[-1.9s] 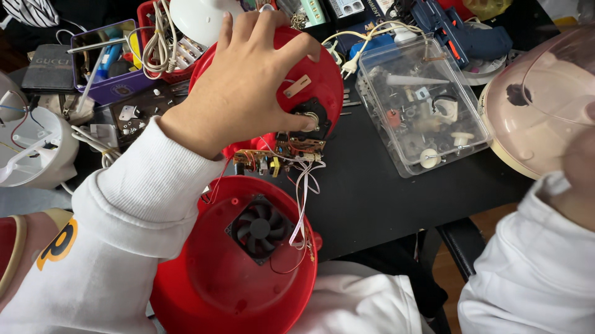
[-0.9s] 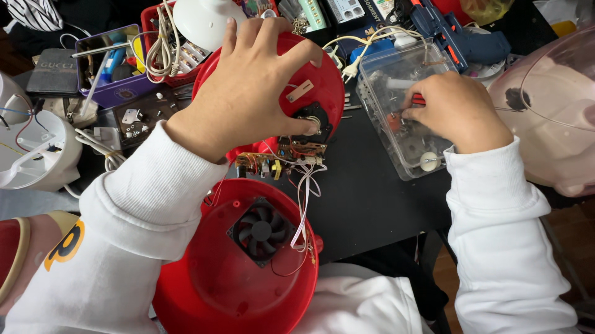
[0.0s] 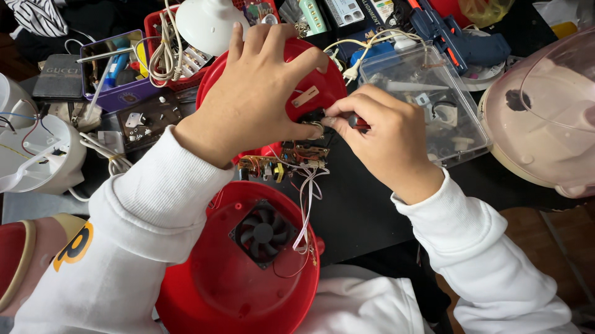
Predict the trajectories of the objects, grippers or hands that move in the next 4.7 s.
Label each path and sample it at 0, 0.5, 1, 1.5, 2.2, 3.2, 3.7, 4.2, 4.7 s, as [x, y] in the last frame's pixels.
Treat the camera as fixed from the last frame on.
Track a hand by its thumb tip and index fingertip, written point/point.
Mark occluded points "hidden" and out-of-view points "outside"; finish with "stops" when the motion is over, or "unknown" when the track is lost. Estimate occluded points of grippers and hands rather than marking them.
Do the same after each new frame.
red and black screwdriver: [360, 123] [360, 127] [356, 132] [355, 130] [357, 128] [361, 127] [361, 126] [431, 89] [411, 105]
small metal screw: [322, 122] [323, 119] [322, 119] [325, 115] [327, 112] [327, 114] [327, 114] [330, 115] [333, 117]
left hand: [322, 132]/[318, 64] [319, 136]/[322, 66] [319, 136]/[322, 65] [316, 131]/[322, 64] [330, 113]/[318, 63] [321, 109]/[319, 63] stops
right hand: [326, 113]/[333, 115] [333, 109]/[334, 115] [333, 108]/[330, 114] [335, 108]/[332, 114] [334, 109]/[332, 111] [332, 108]/[332, 109] [336, 109]/[333, 112] [421, 95]/[414, 74] [420, 108]/[448, 92]

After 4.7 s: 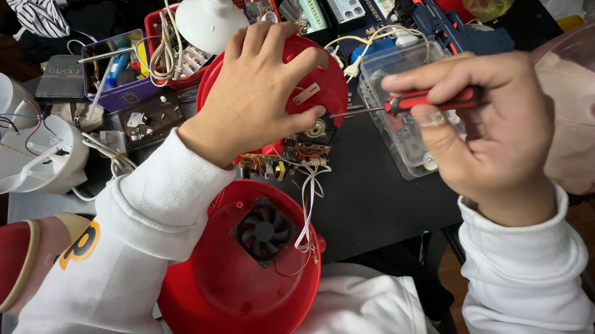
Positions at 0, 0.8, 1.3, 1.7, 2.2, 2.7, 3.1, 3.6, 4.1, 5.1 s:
red and black screwdriver: [409, 103] [393, 107] [386, 117] [380, 123] [380, 126] [372, 133] [354, 129] [356, 126] [364, 129] [367, 135]
small metal screw: [330, 116] [326, 109] [327, 110] [326, 109] [327, 109] [324, 107] hidden hidden hidden [326, 104]
left hand: [323, 110]/[315, 61] [323, 108]/[318, 59] [324, 109]/[319, 61] [319, 136]/[319, 58] [318, 135]/[320, 61] stops
right hand: [418, 106]/[446, 89] [397, 112]/[423, 116] [390, 119]/[409, 133] [384, 124]/[404, 139] [383, 125]/[403, 143] [362, 139]/[364, 143] [375, 136]/[345, 133] [364, 137]/[357, 130] [376, 136]/[354, 133] [367, 149]/[363, 149]

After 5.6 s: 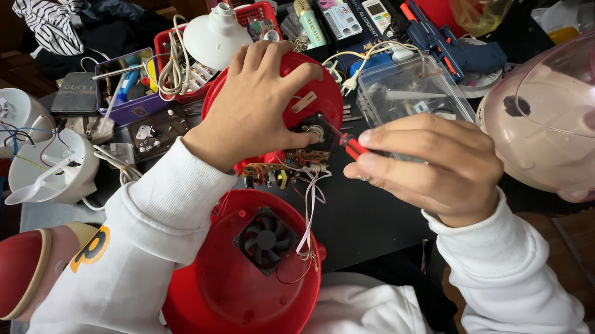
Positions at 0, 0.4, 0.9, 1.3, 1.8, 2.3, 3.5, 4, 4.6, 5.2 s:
red and black screwdriver: [354, 148] [365, 143] [362, 141] [358, 147] [355, 137] [361, 135] [368, 135] [361, 134] [361, 137] [364, 138]
right hand: [345, 163]/[363, 159] [346, 153]/[369, 153] [376, 147]/[371, 152] [356, 163]/[371, 151] [366, 152]/[364, 139] [361, 152]/[378, 145] [357, 147]/[389, 140] [358, 145]/[376, 143] [351, 149]/[365, 145] [349, 152]/[388, 139]

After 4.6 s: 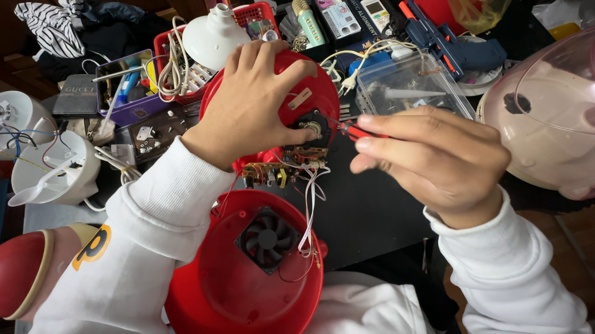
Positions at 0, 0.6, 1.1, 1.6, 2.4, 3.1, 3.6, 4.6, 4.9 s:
red and black screwdriver: [358, 134] [362, 135] [350, 133] [356, 132] [358, 128] [428, 98] [453, 80] [412, 118] [400, 110]
right hand: [348, 146]/[362, 142] [347, 150]/[386, 136] [353, 133]/[355, 143] [352, 135]/[368, 136] [364, 139]/[356, 140] [444, 94]/[452, 84] [456, 90]/[439, 83] [411, 124]/[403, 129] [385, 119]/[383, 118]

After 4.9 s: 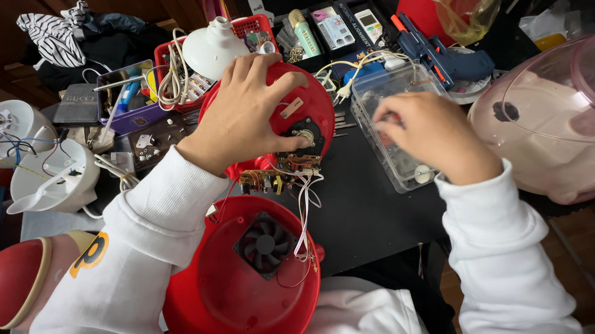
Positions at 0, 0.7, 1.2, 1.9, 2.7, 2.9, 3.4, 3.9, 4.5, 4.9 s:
red round cover with circuit board: [268, 119] [267, 120] [267, 120] [267, 121] [268, 121] [268, 121] [266, 121] [266, 126] [267, 130] [268, 133]
red and black screwdriver: [394, 119] [344, 140] [343, 143] hidden hidden hidden hidden hidden hidden hidden
left hand: [308, 147]/[298, 84] [310, 145]/[298, 82] [310, 145]/[299, 81] [309, 144]/[296, 80] [310, 144]/[302, 82] [309, 144]/[301, 80] [307, 144]/[301, 82] [309, 140]/[313, 90] [310, 141]/[309, 118] [310, 143]/[311, 129]
right hand: [380, 127]/[379, 126] [331, 144]/[331, 141] [327, 142]/[328, 140] [323, 141]/[326, 140] [331, 136]/[325, 138] [329, 136]/[325, 137] [327, 140]/[326, 138] [330, 138]/[327, 138] [324, 140]/[326, 134] [323, 139]/[325, 135]

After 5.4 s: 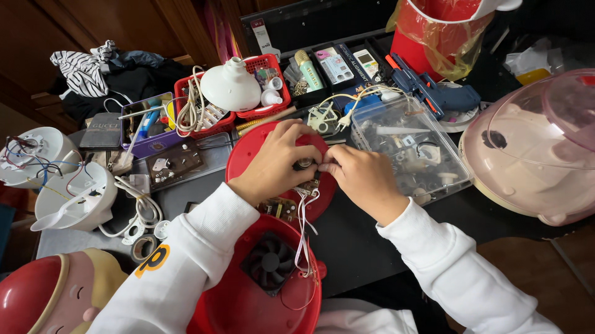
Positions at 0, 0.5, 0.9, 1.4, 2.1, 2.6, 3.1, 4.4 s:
red and black screwdriver: hidden hidden hidden [365, 140] [347, 147] [341, 148] [339, 151] [327, 131]
right hand: [322, 166]/[329, 160] [322, 165]/[328, 161] [322, 164]/[329, 160] [358, 138]/[347, 133] [355, 142]/[352, 144] [351, 144]/[348, 148] [340, 149]/[332, 149] [320, 133]/[313, 116]

